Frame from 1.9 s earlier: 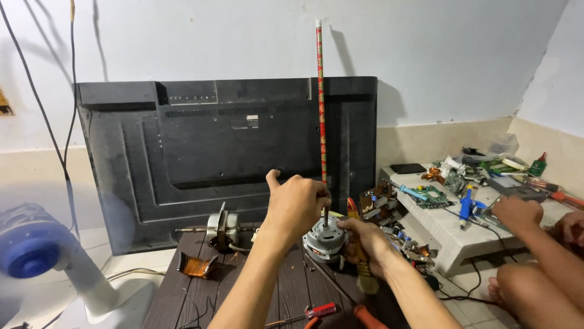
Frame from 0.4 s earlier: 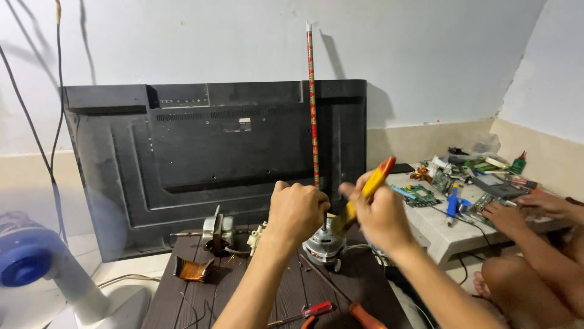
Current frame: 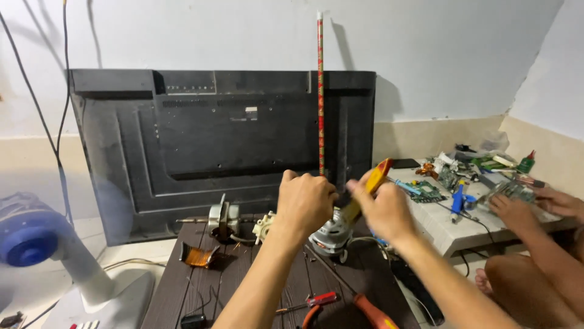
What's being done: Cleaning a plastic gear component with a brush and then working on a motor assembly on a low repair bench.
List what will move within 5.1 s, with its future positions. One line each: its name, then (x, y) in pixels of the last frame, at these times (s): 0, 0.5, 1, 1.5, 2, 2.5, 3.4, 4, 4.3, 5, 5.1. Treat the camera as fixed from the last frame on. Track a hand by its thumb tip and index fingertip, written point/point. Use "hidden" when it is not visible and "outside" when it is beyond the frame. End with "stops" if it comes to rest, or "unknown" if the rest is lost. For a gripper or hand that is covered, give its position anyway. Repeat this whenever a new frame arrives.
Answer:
silver fan motor with shaft and wires: (332, 234) (333, 235) (332, 231) (333, 230) (337, 231) (338, 234) (344, 230) (342, 229) (340, 231) stops
yellow paintbrush with red tip: (365, 192) (366, 214) (383, 245) (389, 247) (383, 245) (384, 256) (404, 261) (392, 263) (400, 257) (389, 265) (394, 253)
left hand: (330, 198)/(329, 202) (334, 191)/(323, 198) (330, 190)/(323, 197) (329, 191)/(326, 195) (332, 192)/(329, 196) (333, 192)/(331, 196) (345, 209)/(344, 197) (342, 209)/(345, 199) (340, 208)/(343, 197) (335, 207)/(334, 198) (334, 208)/(333, 200)
right hand: (346, 187)/(356, 195) (356, 219)/(354, 217) (366, 246)/(363, 239) (376, 246)/(374, 240) (372, 241)/(368, 240) (374, 244)/(370, 235) (380, 258)/(379, 248) (377, 266)/(368, 257) (381, 262)/(374, 253) (371, 261)/(364, 252) (376, 256)/(368, 245)

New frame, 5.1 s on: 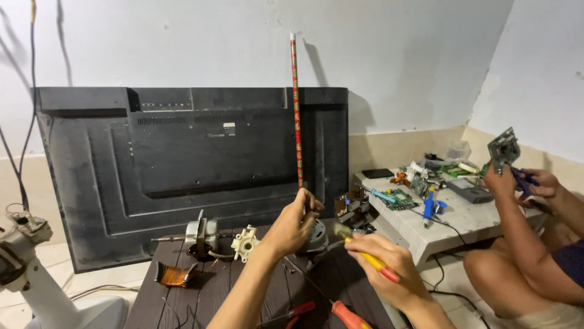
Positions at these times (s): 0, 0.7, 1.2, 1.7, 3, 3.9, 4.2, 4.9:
silver fan motor with shaft and wires: (316, 239) (316, 241) (317, 238) (310, 232) (288, 232) (280, 228) stops
yellow paintbrush with red tip: (368, 256) (372, 249) (363, 266) (357, 271) (369, 267) (308, 241) (308, 241) (332, 251)
left hand: (312, 216)/(310, 208) (319, 219)/(312, 214) (312, 215)/(314, 202) (333, 237)/(304, 210) (273, 225)/(274, 217) (265, 223)/(284, 227) (282, 227)/(285, 229) (275, 228)/(282, 236)
right hand: (351, 260)/(344, 250) (355, 247)/(351, 239) (348, 262)/(346, 252) (342, 268)/(339, 258) (354, 265)/(353, 246) (310, 250)/(311, 244) (311, 250)/(315, 249) (324, 245)/(318, 236)

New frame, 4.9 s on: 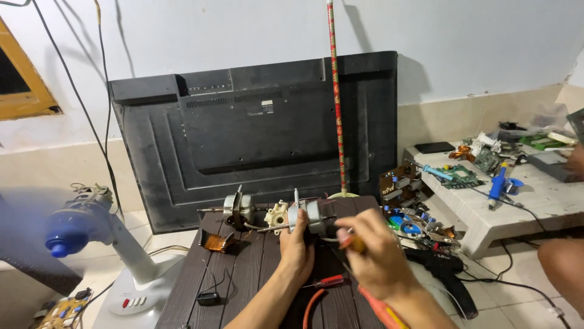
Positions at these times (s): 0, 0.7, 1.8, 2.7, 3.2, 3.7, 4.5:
yellow paintbrush with red tip: (351, 240) (352, 225) (354, 196) (320, 174) (322, 173) (367, 211) (356, 273)
left hand: (298, 214)/(309, 222) (301, 214)/(300, 203) (322, 225)/(302, 202) (325, 228)/(305, 203) (328, 230)/(307, 203) (310, 218)/(315, 211) (288, 215)/(310, 198)
right hand: (341, 234)/(338, 224) (332, 218)/(329, 215) (333, 197)/(330, 193) (310, 180)/(320, 193) (309, 180)/(313, 189) (345, 207)/(344, 211) (346, 261)/(334, 250)

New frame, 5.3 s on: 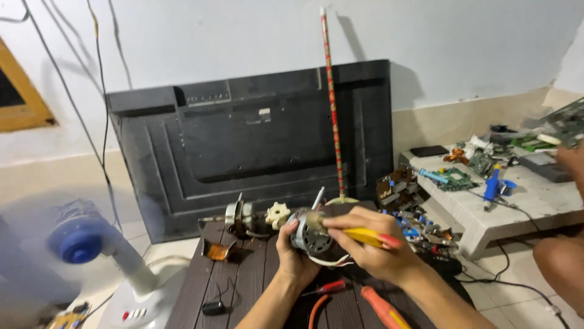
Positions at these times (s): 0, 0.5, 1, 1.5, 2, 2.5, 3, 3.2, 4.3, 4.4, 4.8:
silver fan motor with shaft and wires: (311, 234) (303, 229) (305, 225) (306, 228) (310, 231) (315, 238) (317, 237) (324, 242) (326, 240) stops
yellow paintbrush with red tip: (356, 234) (361, 254) (359, 275) (361, 284) (387, 238) (385, 232) (380, 236) (364, 229) (367, 195) (362, 197) (350, 198)
left hand: (293, 219)/(319, 206) (283, 219)/(316, 207) (284, 216)/(321, 204) (285, 219)/(322, 206) (287, 219)/(326, 207) (294, 220)/(330, 210) (298, 223)/(329, 209) (310, 227)/(329, 218) (322, 235)/(330, 217) (322, 234)/(330, 225) (320, 231)/(330, 221)
right hand: (338, 227)/(333, 217) (342, 248)/(336, 241) (353, 273)/(335, 268) (347, 287)/(333, 276) (362, 236)/(358, 232) (361, 233)/(357, 231) (358, 233)/(355, 225) (347, 236)/(340, 232) (358, 207)/(352, 196) (349, 211)/(342, 201) (349, 200)/(343, 197)

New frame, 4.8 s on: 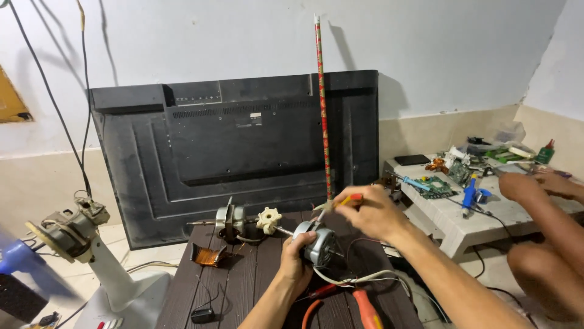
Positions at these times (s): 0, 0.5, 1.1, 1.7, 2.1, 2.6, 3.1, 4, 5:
yellow paintbrush with red tip: (339, 203) (345, 223) (391, 181) (475, 72) (339, 190) (327, 190) (299, 229) (356, 215) (340, 230)
left hand: (309, 236)/(318, 226) (305, 234)/(318, 230) (321, 245)/(310, 214) (330, 247)/(302, 210) (338, 256)/(299, 208) (335, 254)/(289, 207) (333, 245)/(292, 208) (282, 220)/(311, 212) (305, 228)/(314, 226)
right hand: (339, 205)/(332, 202) (338, 215)/(332, 213) (379, 182)/(383, 170) (442, 77)/(457, 68) (327, 197)/(333, 208) (320, 192)/(327, 201) (301, 241)/(307, 237) (335, 215)/(330, 210) (314, 229)/(316, 232)

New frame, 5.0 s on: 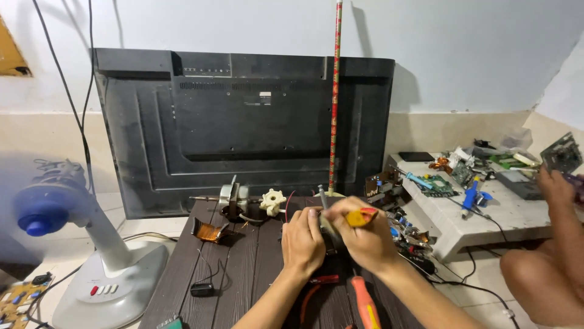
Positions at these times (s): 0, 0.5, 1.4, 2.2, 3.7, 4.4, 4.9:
silver fan motor with shaft and wires: (328, 232) (327, 234) (330, 228) (327, 226) (322, 226) (308, 216) (296, 215)
yellow paintbrush with red tip: (355, 218) (358, 231) (347, 199) (360, 272) (376, 250) (368, 256) (349, 265)
left hand: (314, 214)/(322, 213) (313, 216)/(318, 213) (317, 215)/(318, 209) (308, 211)/(315, 207) (335, 219)/(314, 211) (286, 208)/(303, 195) (268, 209)/(291, 196)
right hand: (329, 215)/(330, 219) (332, 230)/(339, 229) (330, 201)/(326, 199) (343, 265)/(339, 260) (361, 248)/(357, 245) (355, 258)/(349, 238) (342, 252)/(334, 231)

